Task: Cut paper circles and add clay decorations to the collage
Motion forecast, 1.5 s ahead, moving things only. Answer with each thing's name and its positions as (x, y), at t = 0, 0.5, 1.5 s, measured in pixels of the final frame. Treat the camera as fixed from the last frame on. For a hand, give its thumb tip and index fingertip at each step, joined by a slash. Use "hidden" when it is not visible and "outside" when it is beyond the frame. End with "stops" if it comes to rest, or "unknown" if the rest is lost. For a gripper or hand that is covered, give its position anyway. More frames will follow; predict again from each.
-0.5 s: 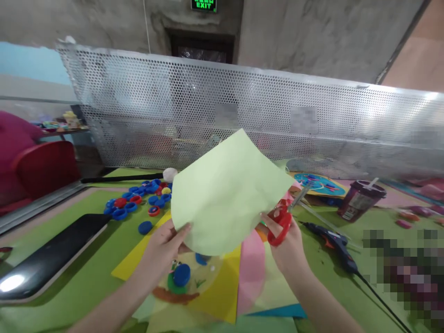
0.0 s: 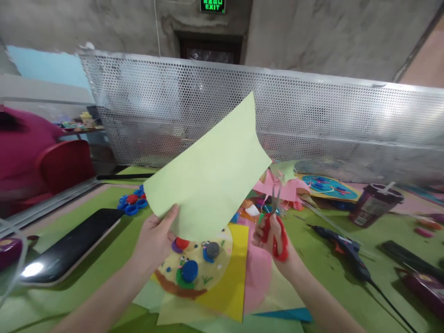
light green paper sheet: (207, 176) (209, 164) (218, 175)
red-handled scissors: (273, 222) (258, 238) hidden
left hand: (179, 208)/(179, 201) (181, 212)/(179, 205) (187, 214)/(185, 207)
right hand: (264, 216)/(264, 232) (245, 230)/(249, 244) unknown

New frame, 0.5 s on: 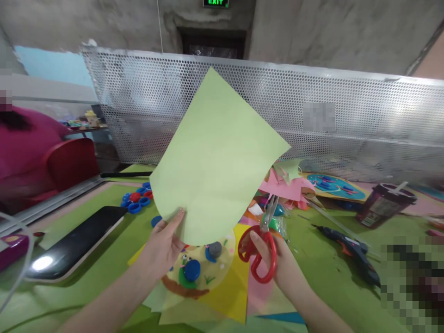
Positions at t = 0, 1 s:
light green paper sheet: (212, 162) (221, 173)

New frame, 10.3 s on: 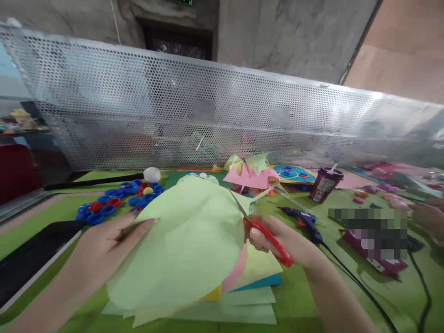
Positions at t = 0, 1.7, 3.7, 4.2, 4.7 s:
light green paper sheet: (186, 245) (191, 276) (154, 226) (127, 177) (168, 199)
red-handled scissors: (255, 228) hidden (239, 232) (227, 239) (261, 142)
light green paper offcut: hidden hidden (252, 272) (199, 246) (272, 159)
left hand: (153, 225)/(143, 237) (159, 239)/(135, 257) (122, 210)/(120, 216) (79, 190)/(88, 191) (124, 200)/(138, 201)

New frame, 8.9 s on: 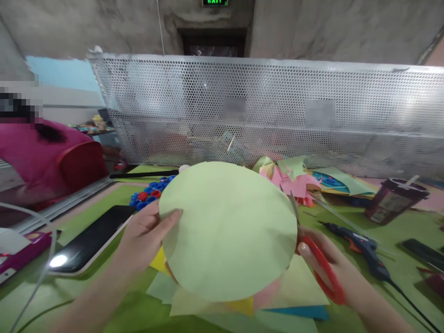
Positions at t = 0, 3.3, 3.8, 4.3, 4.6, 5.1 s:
light green paper sheet: (228, 229) hidden (224, 261) (222, 264) (225, 267) (224, 270)

